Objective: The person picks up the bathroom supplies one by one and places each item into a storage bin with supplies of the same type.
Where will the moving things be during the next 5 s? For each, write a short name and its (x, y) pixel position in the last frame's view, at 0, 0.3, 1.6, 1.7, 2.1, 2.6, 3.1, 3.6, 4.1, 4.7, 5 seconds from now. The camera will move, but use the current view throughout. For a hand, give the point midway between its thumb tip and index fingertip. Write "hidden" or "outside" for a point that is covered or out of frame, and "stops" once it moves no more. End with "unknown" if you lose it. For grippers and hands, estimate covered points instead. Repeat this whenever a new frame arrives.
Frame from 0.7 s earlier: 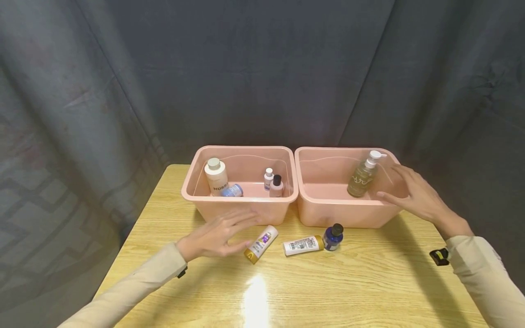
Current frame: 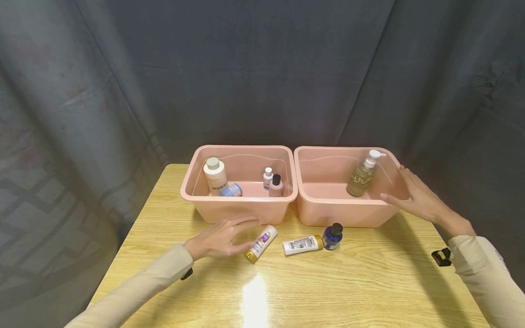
left hand: (260, 235) (261, 234) (262, 238) (262, 239) (261, 242) (262, 245) (262, 246) stops

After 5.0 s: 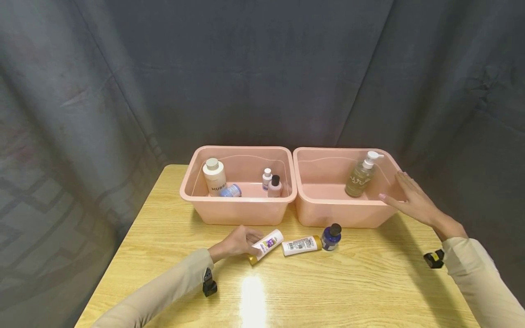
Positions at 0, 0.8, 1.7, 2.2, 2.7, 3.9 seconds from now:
white tube with gold cap and purple label: (267, 246) (270, 238) (283, 228) (290, 217) (294, 200) (309, 170)
left hand: (264, 249) (268, 242) (280, 233) (287, 221) (293, 204) (308, 167)

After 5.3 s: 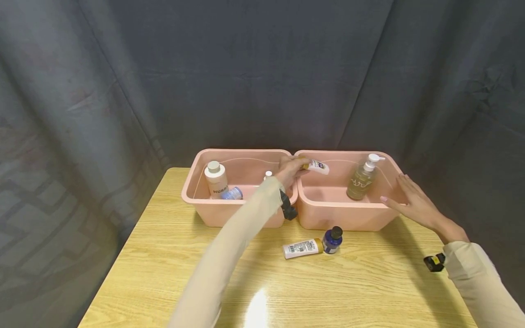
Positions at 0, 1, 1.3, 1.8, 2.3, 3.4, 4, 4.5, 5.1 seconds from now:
white tube with gold cap and purple label: (316, 167) (326, 192) stops
left hand: (315, 160) (312, 159) (312, 159) (312, 158) (310, 158) (314, 160) (318, 164) (318, 169) (319, 178)

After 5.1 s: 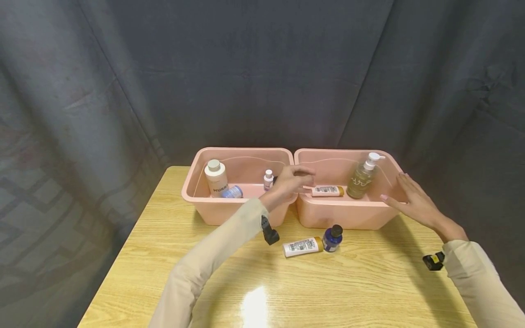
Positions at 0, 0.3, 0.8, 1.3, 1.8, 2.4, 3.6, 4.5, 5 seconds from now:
left hand: (319, 176) (320, 183) (324, 194) (325, 205) (322, 212) (319, 218) (305, 232) (300, 238) (298, 248)

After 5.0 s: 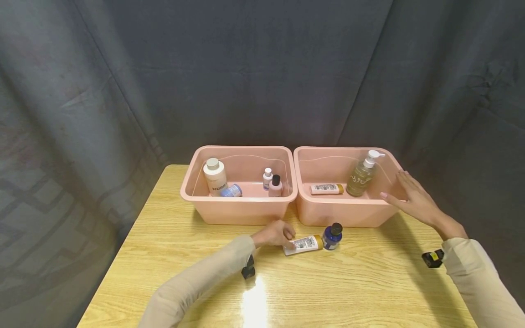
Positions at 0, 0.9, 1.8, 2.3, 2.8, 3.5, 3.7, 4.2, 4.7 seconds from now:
white tube with gold cap and black print: (303, 245) (302, 245) (301, 240) (301, 235) (302, 233) (305, 233) (306, 232) (309, 232) (312, 229)
left hand: (298, 247) (297, 251) (296, 245) (299, 239) (300, 233) (304, 232) (306, 233) (308, 231) (310, 227)

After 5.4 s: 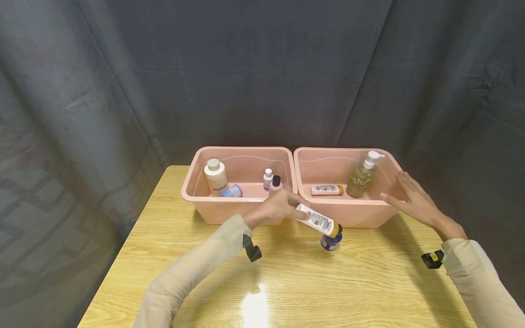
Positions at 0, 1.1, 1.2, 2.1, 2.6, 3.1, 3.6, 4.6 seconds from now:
white tube with gold cap and black print: (318, 221) (323, 193) (323, 192) (320, 179) (317, 172) (313, 167) stops
left hand: (313, 216) (315, 188) (314, 187) (311, 171) (312, 166) (308, 161) (306, 157) (307, 154)

